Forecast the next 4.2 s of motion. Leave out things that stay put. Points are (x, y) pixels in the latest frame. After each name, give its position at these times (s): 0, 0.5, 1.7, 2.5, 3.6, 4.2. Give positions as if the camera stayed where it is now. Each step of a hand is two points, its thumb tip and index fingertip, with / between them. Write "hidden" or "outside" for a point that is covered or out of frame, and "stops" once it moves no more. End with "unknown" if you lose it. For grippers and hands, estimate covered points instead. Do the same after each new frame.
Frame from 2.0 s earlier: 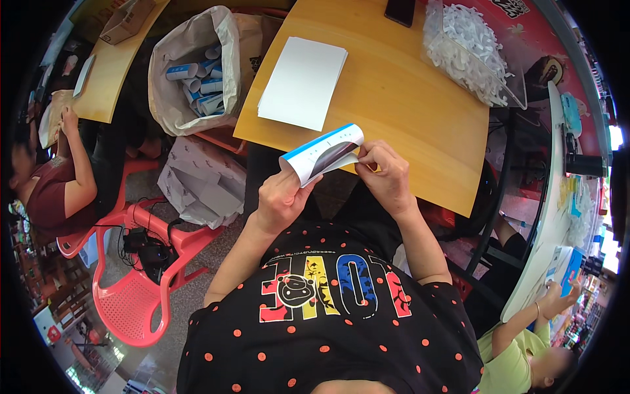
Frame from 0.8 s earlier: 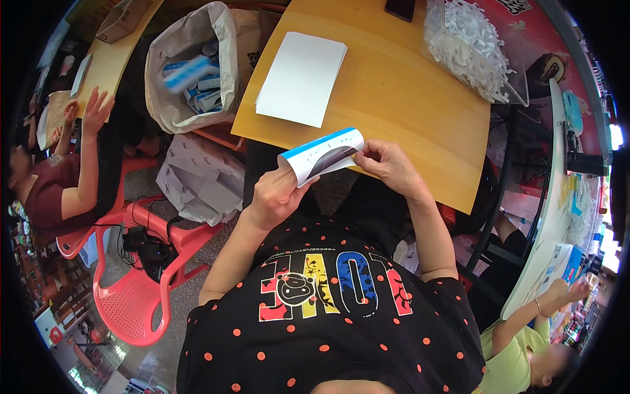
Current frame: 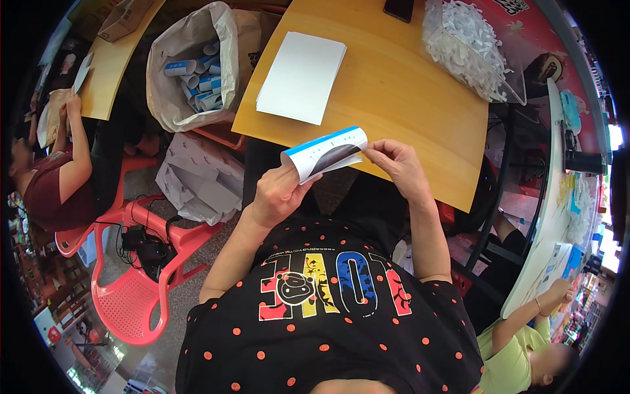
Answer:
printed paper umbrella sleeve: (325, 154) (327, 153) (306, 137) (319, 138) (328, 146) (217, 122)
left hand: (316, 175)/(314, 161) (317, 176)/(316, 161) (279, 139)/(293, 135) (296, 142)/(309, 137) (297, 151)/(308, 153) (189, 147)/(198, 143)
right hand: (368, 151)/(365, 155) (362, 156)/(361, 160) (458, 67)/(457, 63) (364, 137)/(365, 135) (360, 144)/(353, 151) (368, 140)/(350, 153)

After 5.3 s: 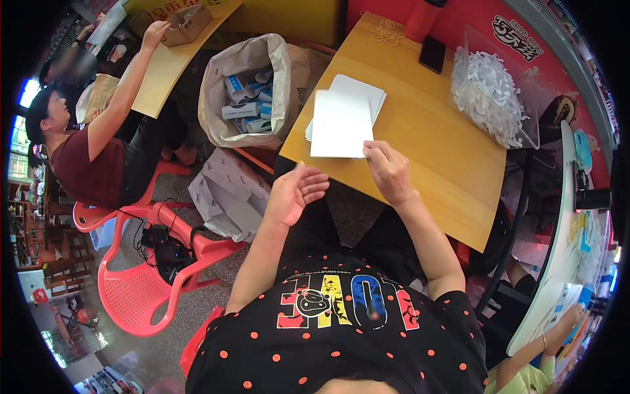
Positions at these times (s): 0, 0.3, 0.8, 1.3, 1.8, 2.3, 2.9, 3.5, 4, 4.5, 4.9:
printed paper umbrella sleeve: (342, 124) (328, 176) (343, 191) (343, 189) (345, 188) (345, 190) (345, 192) (340, 192) (346, 195) (344, 195) (336, 187)
left hand: (299, 164)/(317, 169) (306, 165)/(312, 150) (318, 203)/(338, 201) (319, 203)/(328, 196) (330, 207)/(335, 192) (327, 202)/(334, 196) (326, 197)/(333, 195) (322, 196)/(329, 193) (328, 198)/(336, 193) (335, 201)/(343, 198) (329, 199)/(335, 191)
right hand: (371, 157)/(367, 151) (368, 211)/(368, 202) (373, 185)/(371, 182) (375, 192)/(376, 190) (374, 187)/(376, 181) (372, 191)/(376, 190) (373, 193)/(377, 191) (367, 196)/(368, 195) (367, 197)/(365, 196) (366, 196)/(365, 194) (369, 197)/(369, 187)

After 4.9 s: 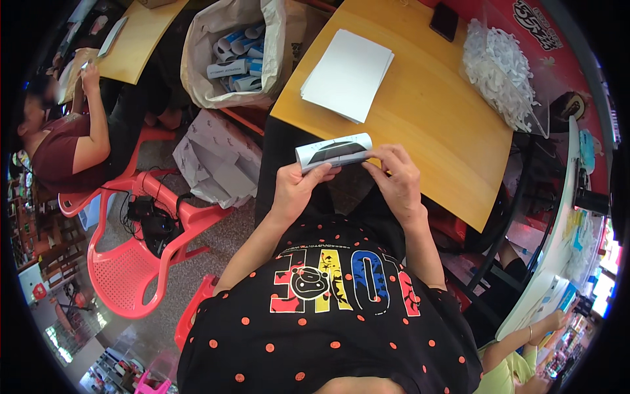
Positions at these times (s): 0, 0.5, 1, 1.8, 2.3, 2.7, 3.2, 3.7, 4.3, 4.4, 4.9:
printed paper umbrella sleeve: (335, 153) (340, 136) (339, 135) (342, 142) (340, 146) (334, 141) (338, 144) (333, 134) (337, 130) (332, 130) (311, 132)
white adhesive backing strip: hidden hidden hidden hidden hidden hidden hidden (340, 160) (326, 176) (333, 217) hidden
left hand: (327, 166)/(333, 157) (335, 155)/(339, 143) (336, 153)/(338, 140) (339, 162)/(336, 148) (337, 166)/(334, 152) (329, 162)/(326, 147) (334, 167)/(332, 152) (328, 153)/(328, 138) (331, 154)/(332, 138) (326, 151)/(327, 136) (289, 131)/(302, 126)
right hand: (370, 166)/(372, 155) (374, 155)/(380, 150) (376, 150)/(380, 147) (382, 148)/(378, 147) (376, 152)/(375, 155) (389, 155)/(389, 156) (371, 153)/(372, 155) (382, 174)/(391, 156) (334, 199)/(336, 191) (347, 226)/(351, 216) (528, 63)/(525, 54)

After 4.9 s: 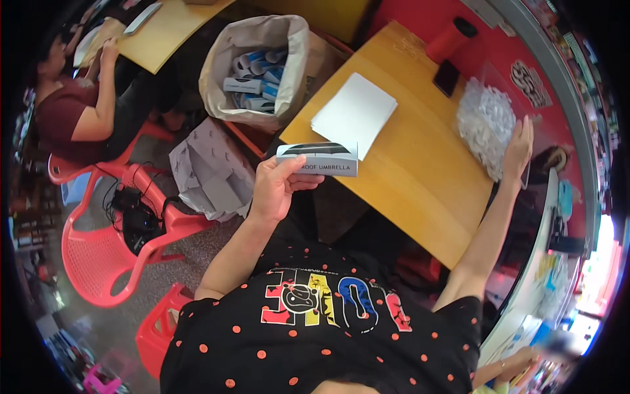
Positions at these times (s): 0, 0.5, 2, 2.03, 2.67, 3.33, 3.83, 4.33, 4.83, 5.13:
printed paper umbrella sleeve: (317, 160) (322, 159) (320, 185) (316, 188) (272, 60) stops
printed paper umbrella sleeve: (354, 114) (354, 114) (354, 114) (354, 114) (354, 114) (353, 113) (312, 174) (330, 189) (338, 180) (327, 189)
left hand: (299, 154)/(310, 152) (306, 156)/(316, 154) (283, 197)/(283, 205) (279, 194)/(279, 202) (263, 140)/(253, 130) (297, 199)/(273, 162) (278, 145)/(301, 142) (302, 190)/(321, 192) (294, 187)/(297, 174) (308, 203)/(314, 199)
right hand: (516, 120)/(515, 112) (361, 168)/(366, 162) (340, 191)/(338, 206) (342, 192)/(338, 205) (375, 190)/(370, 187) (364, 155)/(363, 145) (360, 210)/(350, 202) (366, 187)/(363, 188) (368, 185)/(368, 182) (360, 190)/(360, 190)

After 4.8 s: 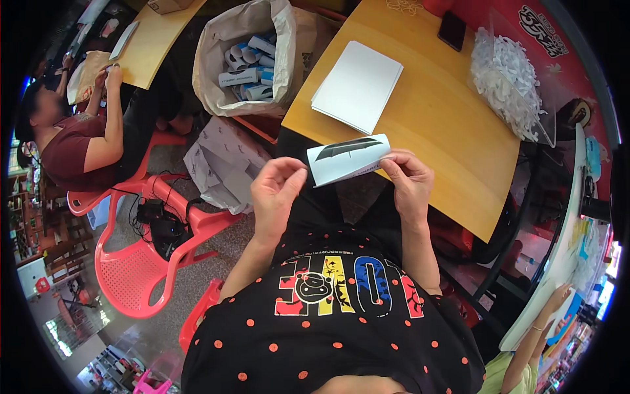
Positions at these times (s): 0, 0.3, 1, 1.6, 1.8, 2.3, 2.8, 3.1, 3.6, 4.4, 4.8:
printed paper umbrella sleeve: (348, 160) (338, 171) (336, 168) (337, 168) (337, 170) (334, 173) (332, 171) (334, 172) (334, 170) (331, 159) (333, 146)
left hand: (302, 175)/(303, 161) (320, 189)/(327, 184) (317, 181)/(325, 173) (317, 179)/(327, 173) (315, 179)/(329, 174) (312, 176)/(328, 174) (309, 174)/(325, 173) (311, 176)/(328, 173) (323, 180)/(331, 171) (324, 174)/(329, 162) (331, 161)/(333, 148)
right hand: (382, 161)/(382, 158) (374, 168)/(374, 168) (368, 166)/(372, 169) (368, 167)/(368, 163) (368, 167)/(369, 165) (366, 171)/(364, 172) (363, 167)/(358, 168) (367, 169)/(358, 167) (364, 168)/(355, 166) (371, 171)/(372, 166) (372, 160)/(375, 154)

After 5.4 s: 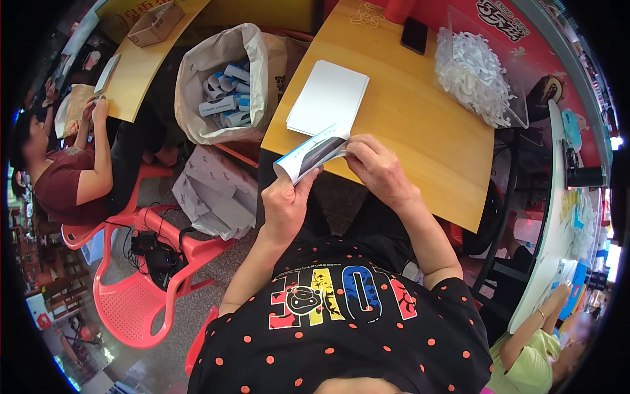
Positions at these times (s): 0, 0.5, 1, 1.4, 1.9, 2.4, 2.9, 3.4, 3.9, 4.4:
printed paper umbrella sleeve: (313, 154) (315, 156) (313, 159) (316, 165) (310, 164) (318, 168) (312, 165) (313, 160) (308, 156) (303, 156)
white adhesive backing strip: hidden hidden hidden hidden hidden hidden (332, 181) (325, 175) (348, 204) hidden
left hand: (312, 170)/(311, 159) (313, 173)/(312, 161) (312, 178)/(307, 168) (314, 185)/(310, 173) (307, 184)/(305, 172) (314, 187)/(312, 175) (307, 186)/(307, 172) (312, 180)/(310, 163) (308, 172)/(306, 160) (285, 161)/(296, 155)
right hand: (350, 157)/(354, 154) (350, 159)/(353, 155) (356, 152)/(356, 150) (350, 166)/(347, 166) (356, 167)/(358, 169) (347, 169)/(344, 168) (350, 183)/(352, 188) (339, 184)/(339, 174) (378, 207)/(379, 202) (437, 96)/(438, 89)

